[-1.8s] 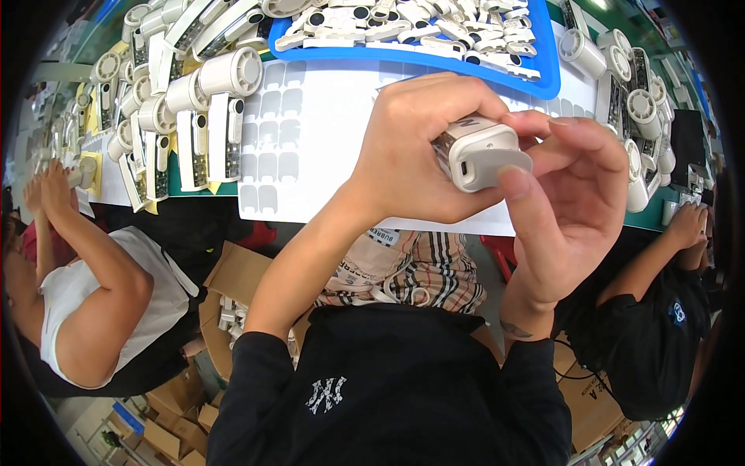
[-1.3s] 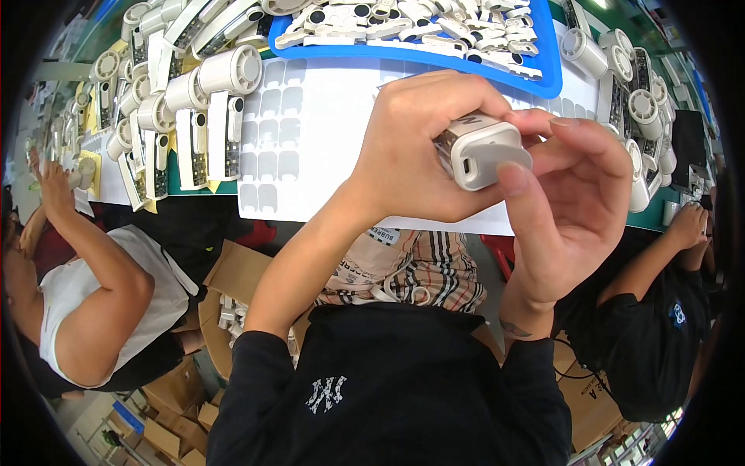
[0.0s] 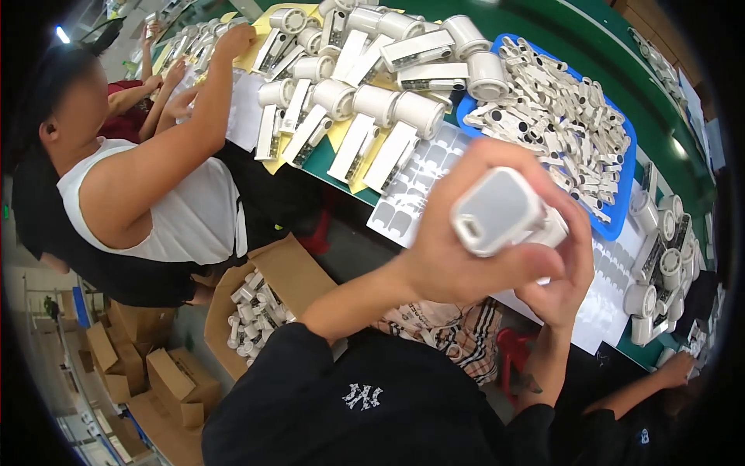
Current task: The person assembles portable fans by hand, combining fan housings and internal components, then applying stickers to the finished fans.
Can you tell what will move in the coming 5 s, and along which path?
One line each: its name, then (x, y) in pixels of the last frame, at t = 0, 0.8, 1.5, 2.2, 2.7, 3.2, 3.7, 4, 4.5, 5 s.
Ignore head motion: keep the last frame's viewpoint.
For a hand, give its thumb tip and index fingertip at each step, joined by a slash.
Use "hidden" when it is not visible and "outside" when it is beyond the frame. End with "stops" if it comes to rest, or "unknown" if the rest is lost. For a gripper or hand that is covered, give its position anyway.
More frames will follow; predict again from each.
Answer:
white handheld fan: (510, 217) (372, 78) (339, 29) (356, 1) (356, 1) (356, 1) (356, 1) (356, 1) hidden hidden
white handheld fan: hidden hidden (665, 207) (683, 236) (536, 234) (535, 228) (535, 225) (544, 233) (538, 229) (535, 212)
white panel with black button: hidden hidden hidden hidden hidden (600, 186) (573, 223) (558, 233) (550, 226) (547, 213)
left hand: (535, 313)/(528, 179) (381, 131)/(348, 85) (339, 52)/(315, 42) (338, 68)/(317, 41) (515, 260)/(539, 199) (518, 255)/(542, 191) (518, 241)/(539, 194) (527, 242)/(552, 207) (527, 232)/(546, 215) (521, 222)/(544, 208)
right hand: (513, 267)/(565, 187) (562, 181)/(565, 113) (608, 248)/(618, 214) (669, 246)/(698, 214) (589, 194)/(591, 183) (593, 188)/(600, 177) (568, 237)/(575, 212) (561, 245)/(563, 227) (558, 242)/(559, 227) (559, 226)/(558, 218)

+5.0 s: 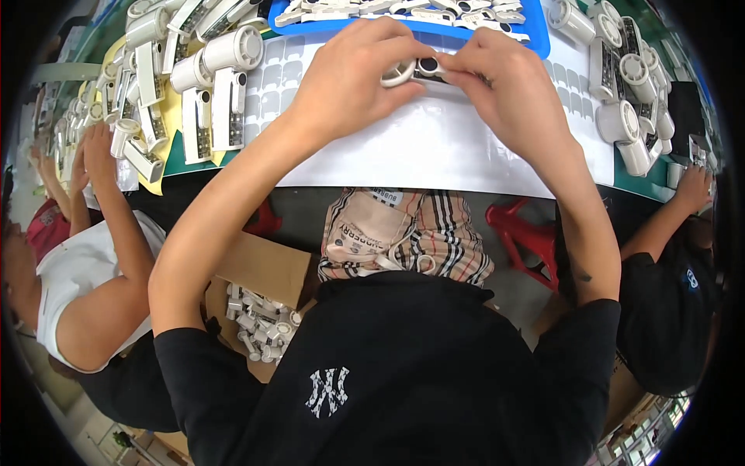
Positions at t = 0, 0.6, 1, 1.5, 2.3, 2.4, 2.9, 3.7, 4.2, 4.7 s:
white handheld fan: (425, 73) (428, 101) (443, 85) (452, 88) (451, 84) (448, 93) (453, 107) (392, 41) (461, 85) (467, 96)
white panel with black button: (434, 65) (436, 99) (459, 69) (457, 83) (450, 80) (452, 92) (447, 117) hidden hidden hidden
gray sticker: hidden hidden hidden hidden hidden hidden hidden hidden (582, 96) (495, 102)
left hand: (411, 92)/(427, 62) (421, 113)/(430, 82) (422, 84)/(436, 63) (435, 95)/(439, 68) (428, 97)/(441, 65) (430, 85)/(445, 74) (440, 115)/(444, 76) (421, 74)/(379, 9) (460, 105)/(489, 64) (494, 119)/(484, 73)
right hand: (459, 73)/(452, 65) (441, 119)/(457, 98) (466, 88)/(466, 65) (472, 97)/(467, 75) (470, 97)/(467, 74) (468, 104)/(465, 69) (452, 130)/(447, 81) (539, 103)/(539, 87) (581, 111)/(589, 83) (508, 115)/(537, 20)

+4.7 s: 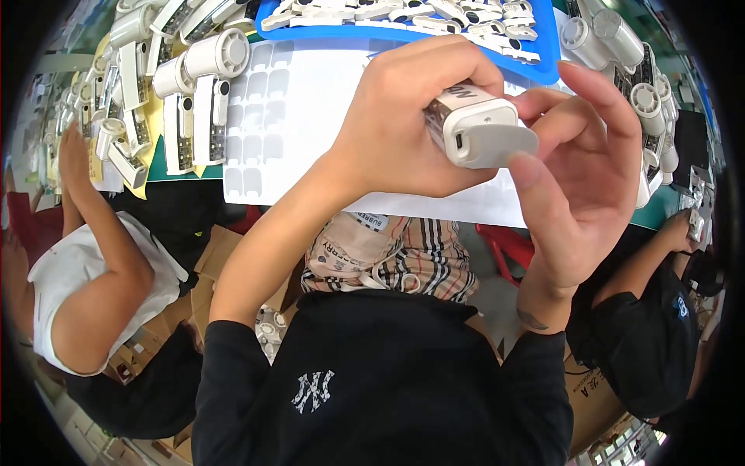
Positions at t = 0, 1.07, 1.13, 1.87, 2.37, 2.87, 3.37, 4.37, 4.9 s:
white handheld fan: (468, 122) (467, 121) (467, 121) (466, 120) (466, 113) (475, 141) (272, 69) (152, 141) (152, 149)
gray sticker: (502, 144) (499, 142) (498, 141) (491, 131) (486, 124) (492, 141) hidden hidden hidden
left hand: (496, 153)/(492, 103) (494, 152)/(489, 101) (494, 152)/(489, 101) (491, 154)/(490, 102) (493, 149)/(488, 96) (488, 171)/(506, 84) (234, 189)/(311, 97) (179, 145)/(155, 143) (132, 189)/(138, 175)

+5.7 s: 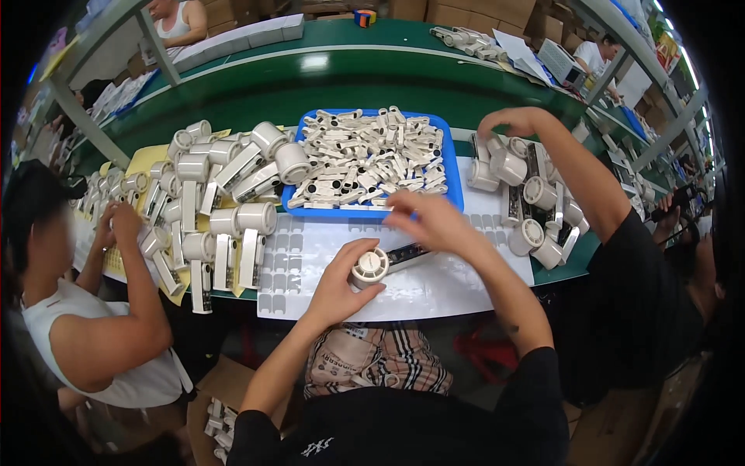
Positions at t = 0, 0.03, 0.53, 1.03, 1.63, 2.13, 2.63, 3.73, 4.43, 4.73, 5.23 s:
white handheld fan: (389, 261) (390, 259) (395, 248) (398, 246) (402, 242) (403, 239) (395, 238) (404, 236) (422, 236) (403, 254) (385, 242)
white panel with black button: hidden hidden hidden (417, 181) (401, 235) (399, 236) (394, 240) (400, 238) (403, 248) (392, 268) (379, 255)
left hand: (380, 291)/(373, 242) (379, 289)/(374, 242) (384, 269)/(385, 236) (381, 255)/(384, 235) (385, 255)/(389, 233) (384, 251)/(388, 233) (382, 252)/(386, 229) (383, 251)/(386, 229) (384, 258)/(390, 245) (383, 269)/(384, 246) (376, 264)/(374, 232)
right hand: (394, 229)/(389, 211) (402, 205)/(396, 195) (420, 187)/(409, 176) (417, 188)/(412, 175) (412, 241)/(402, 226) (414, 244)/(408, 235) (394, 254)/(404, 240) (407, 245)/(404, 232) (412, 250)/(408, 229) (397, 275)/(390, 240) (434, 248)/(433, 221)

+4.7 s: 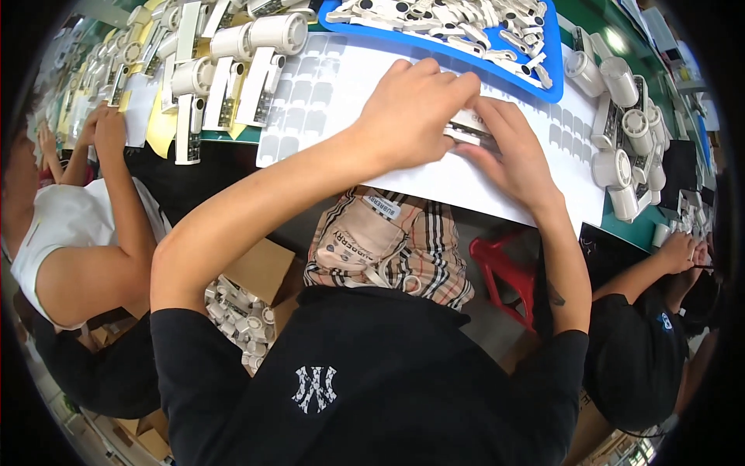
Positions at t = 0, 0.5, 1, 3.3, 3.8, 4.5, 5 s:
white handheld fan: (468, 128) (467, 102) (465, 87) (495, 130) (496, 130) (497, 131) (499, 144)
white panel with black button: (463, 136) (452, 112) hidden hidden hidden hidden hidden
gray sticker: hidden hidden hidden (521, 134) (520, 134) (519, 132) (510, 148)
left hand: (449, 134)/(461, 103) (446, 124)/(453, 79) (510, 116)/(497, 86) (513, 160)/(514, 122) (513, 160)/(516, 121) (514, 159)/(515, 121) (480, 166)/(530, 72)
right hand: (465, 149)/(470, 99) (530, 129)/(537, 95) (565, 153)/(565, 142) (531, 144)/(557, 71) unknown

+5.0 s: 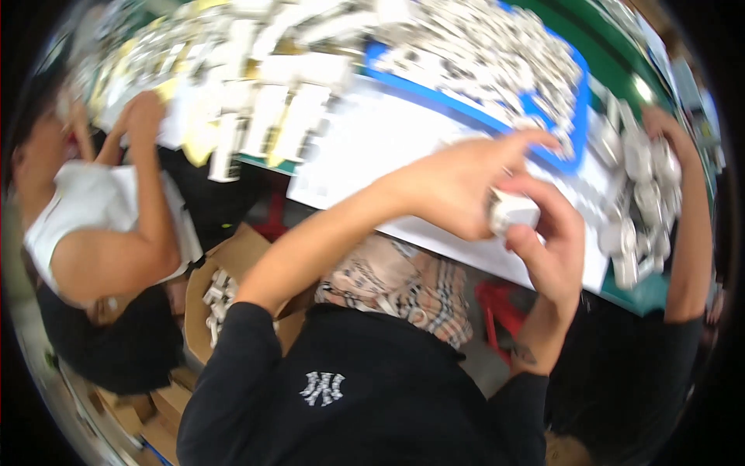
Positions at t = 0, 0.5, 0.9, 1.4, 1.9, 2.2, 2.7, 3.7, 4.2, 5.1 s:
white handheld fan: (510, 212) (410, 140) (359, 139) (363, 115) (378, 131) (369, 138) stops
white panel with black button: hidden (397, 165) (374, 148) (354, 134) hidden hidden hidden hidden hidden (372, 151)
white handheld fan: hidden hidden hidden (649, 152) (653, 159) (565, 197) (488, 175) (513, 199) (514, 204) (497, 220)
white panel with black button: hidden hidden hidden hidden hidden hidden hidden (526, 190) (517, 195) (492, 226)
left hand: (490, 228)/(550, 147) (362, 153)/(376, 174) (359, 141)/(388, 143) (358, 158)/(341, 117) (385, 184)/(366, 105) (509, 229)/(524, 129) (462, 193)/(473, 136) (505, 207)/(526, 178) (494, 207)/(511, 180) (478, 222)/(493, 200)
right hand: (511, 215)/(505, 184) (452, 251)/(445, 226) (399, 245)/(370, 225) (596, 147)/(605, 119) (636, 169)/(671, 140) (554, 227)/(575, 161) (531, 137)/(529, 128) (536, 203)/(534, 184) (518, 211)/(525, 194) (490, 241)/(502, 197)

